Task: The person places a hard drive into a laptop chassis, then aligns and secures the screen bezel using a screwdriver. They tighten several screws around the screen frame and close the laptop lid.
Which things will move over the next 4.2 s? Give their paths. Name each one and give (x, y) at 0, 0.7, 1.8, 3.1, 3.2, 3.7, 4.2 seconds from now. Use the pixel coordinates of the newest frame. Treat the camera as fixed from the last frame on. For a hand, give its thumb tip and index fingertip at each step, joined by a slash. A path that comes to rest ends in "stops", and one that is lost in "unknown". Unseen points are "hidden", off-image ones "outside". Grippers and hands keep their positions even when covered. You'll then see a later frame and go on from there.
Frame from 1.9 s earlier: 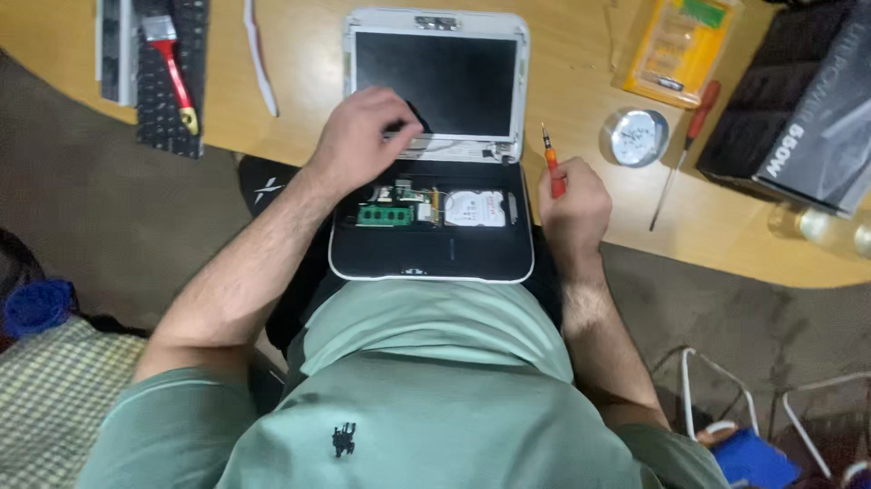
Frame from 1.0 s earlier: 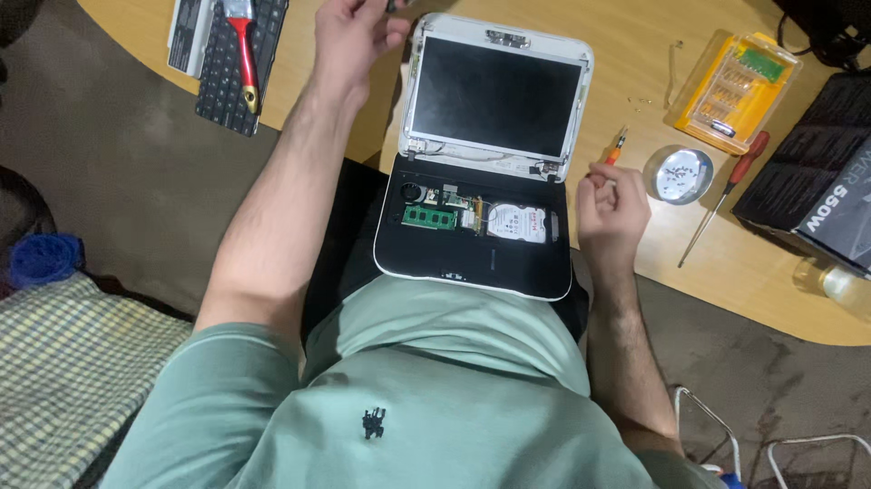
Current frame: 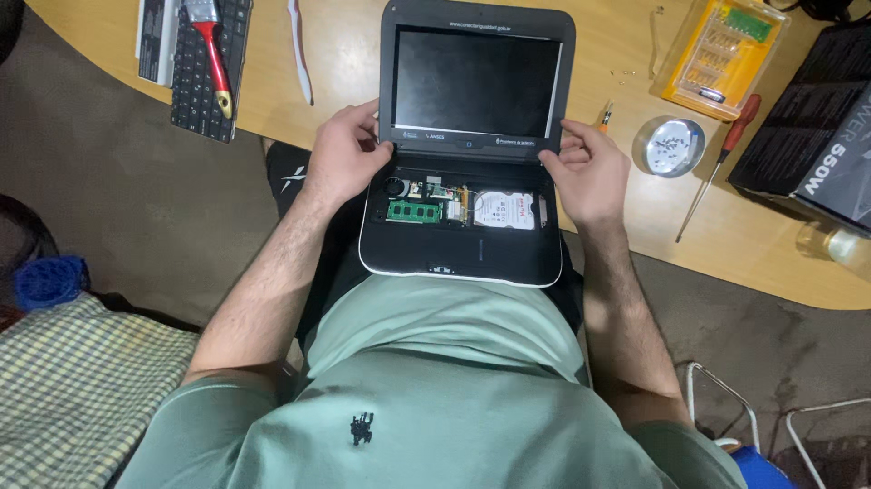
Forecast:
small laptop with exposed internals: (465, 171) (463, 168) (459, 168) (461, 154) stops
black screen bezel: (470, 143) (466, 139) (464, 137) (464, 121) stops
left hand: (390, 153)/(381, 107) (386, 145)/(378, 102) (384, 136)/(389, 106) (413, 133)/(395, 93) (421, 133)/(398, 95) (432, 133)/(391, 89) (402, 134)/(398, 97)
right hand: (544, 164)/(565, 129) (541, 158)/(555, 126) (546, 158)/(559, 122) (518, 144)/(548, 110) (511, 145)/(549, 110) (490, 140)/(564, 90) (518, 148)/(536, 114)

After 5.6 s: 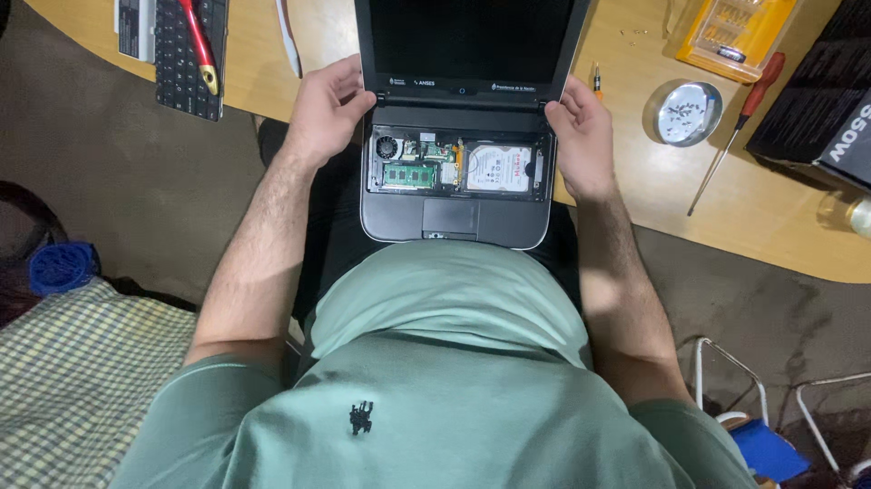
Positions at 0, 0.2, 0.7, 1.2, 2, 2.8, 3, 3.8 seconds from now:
small laptop with exposed internals: (460, 125) (460, 125) (458, 124) (454, 116) (457, 104) (459, 100) (461, 97) (466, 85)
black screen bezel: (463, 90) (462, 90) (461, 88) (458, 81) (460, 73) (462, 70) (463, 67) (475, 52)
left hand: (376, 101)/(383, 63) (377, 101)/(387, 64) (372, 81)/(372, 86) (366, 40)/(382, 25) outside outside outside outside
right hand: (549, 111)/(544, 77) (549, 111)/(543, 77) (549, 94)/(565, 69) (564, 63)/(552, 40) (575, 3)/outside outside outside (594, 14)/outside

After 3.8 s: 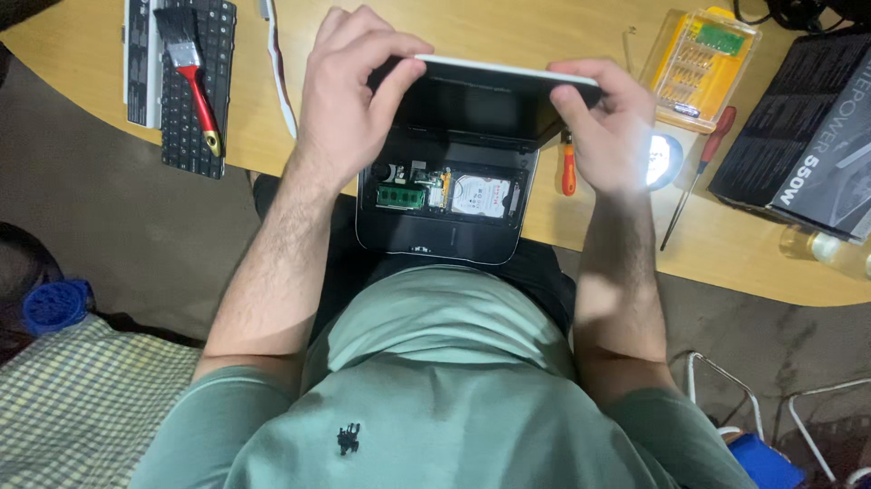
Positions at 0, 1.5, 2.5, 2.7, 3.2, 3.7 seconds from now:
left hand: (424, 62)/(428, 54) (387, 63)/(384, 47) (361, 57)/(382, 36) (356, 58)/(378, 46) (368, 95)/(374, 116) (370, 64)/(352, 114)
right hand: (559, 93)/(553, 75) (555, 89)/(565, 84) (606, 109)/(586, 85) (610, 107)/(583, 82) (507, 243)/(544, 203) (497, 256)/(532, 207)

